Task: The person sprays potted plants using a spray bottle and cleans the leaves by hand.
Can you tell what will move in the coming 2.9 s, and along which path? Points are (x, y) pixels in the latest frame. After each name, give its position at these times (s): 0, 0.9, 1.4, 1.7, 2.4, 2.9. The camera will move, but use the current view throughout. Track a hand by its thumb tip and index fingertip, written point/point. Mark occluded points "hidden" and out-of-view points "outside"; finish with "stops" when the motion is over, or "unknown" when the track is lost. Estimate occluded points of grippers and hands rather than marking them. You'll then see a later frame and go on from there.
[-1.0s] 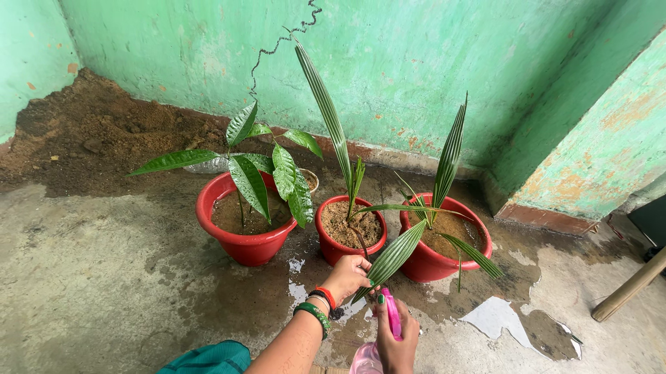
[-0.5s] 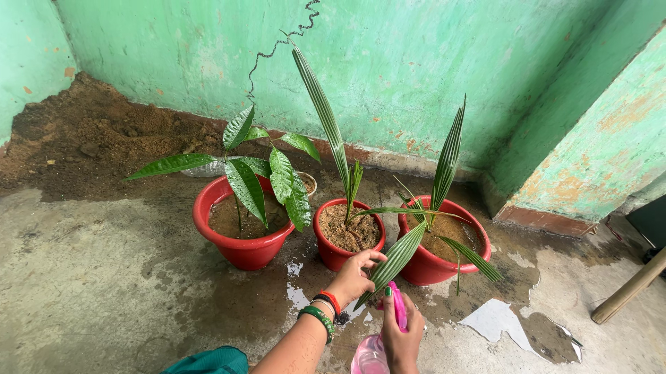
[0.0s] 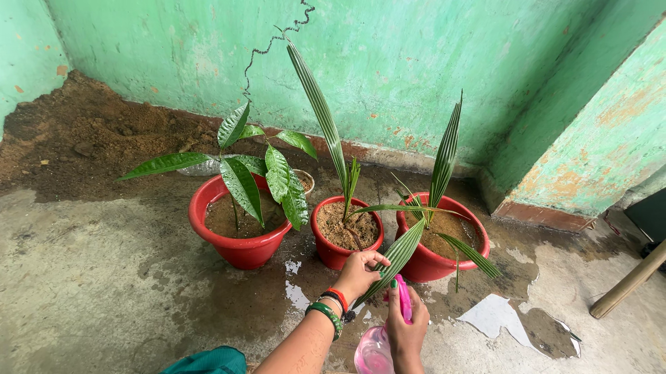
pink spray bottle: (381, 335) (392, 325) (395, 320) (400, 314) (401, 311) (389, 327)
left hand: (380, 277)/(389, 267) (383, 281)/(398, 263) (382, 283)/(402, 256) (382, 283)/(401, 257) (379, 283)/(398, 257) (379, 285)/(384, 250)
right hand: (393, 288)/(388, 293) (409, 275)/(402, 282) (412, 269)/(404, 278) (417, 265)/(412, 269) (418, 261)/(413, 266) (403, 277)/(398, 284)

